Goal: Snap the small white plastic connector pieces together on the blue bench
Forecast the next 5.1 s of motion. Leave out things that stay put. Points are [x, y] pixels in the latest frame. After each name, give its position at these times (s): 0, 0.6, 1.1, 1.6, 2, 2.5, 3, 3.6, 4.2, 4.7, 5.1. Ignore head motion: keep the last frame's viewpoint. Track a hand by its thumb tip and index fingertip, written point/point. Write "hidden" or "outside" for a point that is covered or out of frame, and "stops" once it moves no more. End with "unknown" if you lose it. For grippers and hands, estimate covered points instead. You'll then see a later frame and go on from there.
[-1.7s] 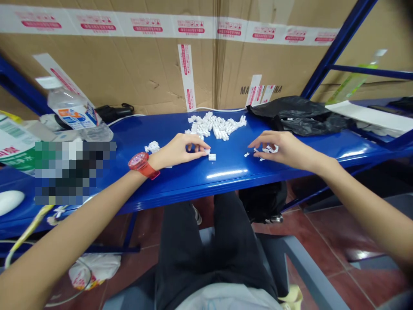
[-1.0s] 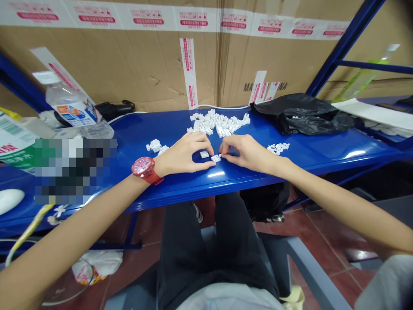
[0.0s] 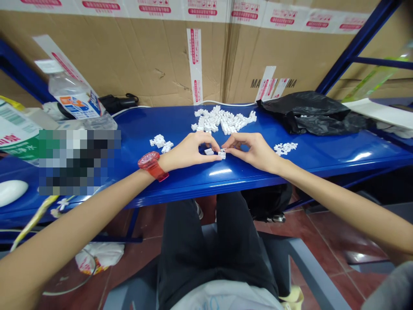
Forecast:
right hand: [224, 151]/[224, 151] [227, 149]/[221, 154] [230, 152]/[223, 155] [225, 158]/[220, 159] [226, 157]/[218, 159] [226, 150]/[225, 151] [240, 145]/[230, 144] [261, 146]/[255, 147] [221, 155]/[224, 151] stops

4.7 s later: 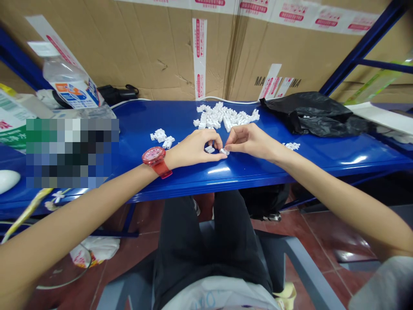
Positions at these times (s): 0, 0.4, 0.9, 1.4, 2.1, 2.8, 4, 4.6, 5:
white plastic connector housing: [224, 152] [224, 152] [223, 152] [224, 152] [237, 129] hidden hidden hidden hidden
white plastic connector housing: [210, 149] [210, 149] [210, 149] [210, 149] [209, 148] [222, 140] [220, 151] stops
left hand: [227, 157]/[221, 152] [227, 156]/[221, 153] [227, 157]/[219, 153] [226, 156]/[219, 152] [212, 150]/[210, 146] [224, 143]/[221, 144] [224, 155]/[220, 152] [223, 149]/[219, 152] [221, 148]/[218, 150]
right hand: [223, 151]/[230, 147] [222, 152]/[228, 148] [223, 151]/[224, 149] [219, 152]/[225, 149] [237, 126]/[241, 130] [238, 135]/[238, 141] [221, 149]/[226, 149] [222, 149]/[226, 147] [223, 147]/[229, 146]

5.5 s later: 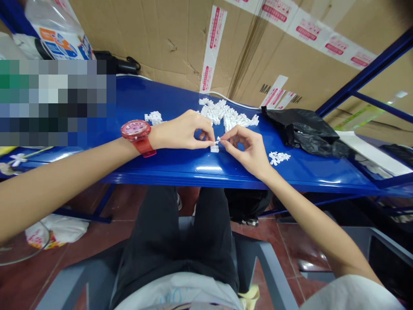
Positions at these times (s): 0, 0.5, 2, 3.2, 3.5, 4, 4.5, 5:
left hand: [217, 144]/[212, 146] [217, 144]/[213, 147] [212, 143]/[208, 147] [209, 146]/[207, 149] [210, 154]/[206, 153] [212, 154]/[210, 151] [210, 153]/[210, 152] [208, 150]/[209, 149]
right hand: [221, 142]/[224, 144] [225, 148]/[223, 151] [222, 152]/[219, 160] [222, 152]/[218, 158] [222, 152]/[216, 156] [219, 157]/[215, 161] [220, 153]/[216, 158] [216, 156]/[210, 155]

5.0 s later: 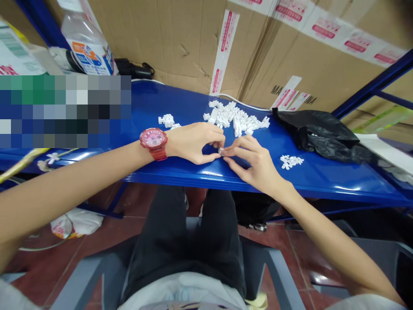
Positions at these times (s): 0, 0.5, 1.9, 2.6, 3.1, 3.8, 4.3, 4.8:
white plastic connector housing: hidden hidden [231, 143] [227, 141] [227, 143] [224, 146] [227, 146] [231, 134]
left hand: [219, 152]/[219, 151] [166, 120]/[170, 114] [232, 147]/[228, 144] [229, 147]/[226, 142] [229, 146]/[223, 144] [227, 153]/[231, 141] [229, 150]/[226, 148] [231, 139]/[231, 134]
right hand: [227, 159]/[221, 158] [251, 145]/[245, 136] [247, 146]/[241, 149] [229, 136]/[230, 139] [228, 139]/[228, 141] [241, 138]/[242, 142] [229, 141]/[231, 146] [251, 141]/[250, 139]

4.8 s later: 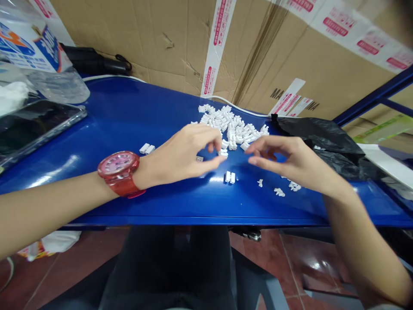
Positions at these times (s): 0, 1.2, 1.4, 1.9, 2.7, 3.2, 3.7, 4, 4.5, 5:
white plastic connector housing: [230, 177] [220, 176] [220, 177] [220, 176] [219, 175] [218, 174] [221, 175] [222, 173] stops
left hand: [223, 162]/[223, 154] [222, 179]/[222, 178] [223, 179]/[222, 178] [222, 180]/[220, 180] [221, 179]/[219, 177] [223, 181]/[217, 175] [220, 175]/[226, 176] [222, 175]/[227, 174] [222, 174]/[221, 173] [224, 174]/[225, 174]
right hand: [249, 165]/[247, 160] [231, 178]/[226, 177] [227, 176]/[223, 175] [225, 176]/[223, 179] [220, 175]/[223, 176] [220, 176]/[224, 173] [275, 193]/[274, 194] [253, 179]/[249, 180] [227, 175]/[225, 177] [234, 175]/[227, 178]

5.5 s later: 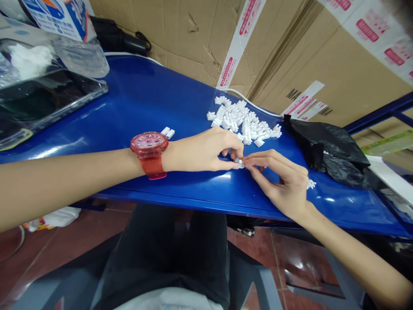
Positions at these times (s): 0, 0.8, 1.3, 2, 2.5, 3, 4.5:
white plastic connector housing: hidden [215, 151] [235, 172] [234, 171] [237, 167] [236, 169] [252, 149]
left hand: [240, 165]/[240, 166] [218, 157]/[223, 152] [233, 172]/[235, 171] [236, 175]/[229, 168] [236, 170]/[243, 169] [239, 180]/[230, 166] [215, 162]/[222, 154]
right hand: [250, 168]/[242, 169] [264, 166]/[260, 159] [254, 169]/[251, 167] [237, 168]/[239, 157] [293, 177]/[290, 176] [249, 167]/[248, 169] [255, 145]/[258, 151]

